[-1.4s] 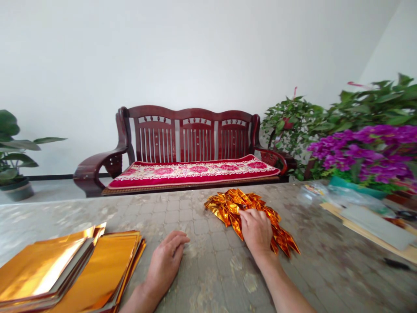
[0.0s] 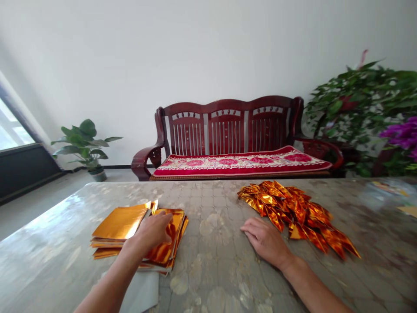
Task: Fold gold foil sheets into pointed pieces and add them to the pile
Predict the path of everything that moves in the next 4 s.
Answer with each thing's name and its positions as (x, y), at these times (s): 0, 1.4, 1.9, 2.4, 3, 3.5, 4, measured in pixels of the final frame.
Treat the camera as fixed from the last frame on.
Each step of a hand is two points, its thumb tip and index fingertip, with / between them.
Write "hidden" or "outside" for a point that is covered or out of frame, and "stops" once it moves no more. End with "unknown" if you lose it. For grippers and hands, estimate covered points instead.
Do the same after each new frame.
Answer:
gold foil sheet with white back: (164, 238) (221, 243) (227, 239) (230, 249) (227, 245) (233, 260) (234, 261)
left hand: (165, 238)/(171, 225) (215, 244)/(223, 240) (220, 249)/(228, 240) (222, 249)/(230, 240) (215, 243)/(222, 236) (222, 249)/(231, 252) (217, 244)/(221, 222)
right hand: (248, 230)/(241, 232) (237, 248)/(229, 241) (238, 240)/(234, 239) (239, 238)/(238, 236) (240, 243)/(238, 249) (241, 237)/(234, 233) (242, 230)/(237, 232)

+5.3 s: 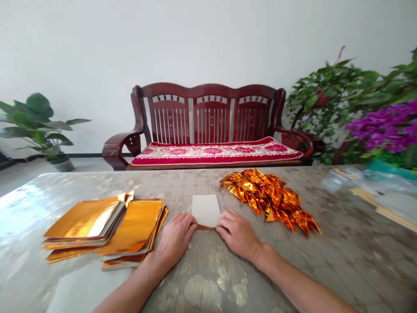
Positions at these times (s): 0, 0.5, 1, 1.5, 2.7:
left hand: (195, 224)/(195, 230) (196, 231)/(196, 238) (196, 230)/(192, 236) stops
right hand: (218, 225)/(220, 231) (221, 229)/(224, 235) (223, 230)/(227, 235) (227, 231)/(231, 236) (227, 229)/(231, 234)

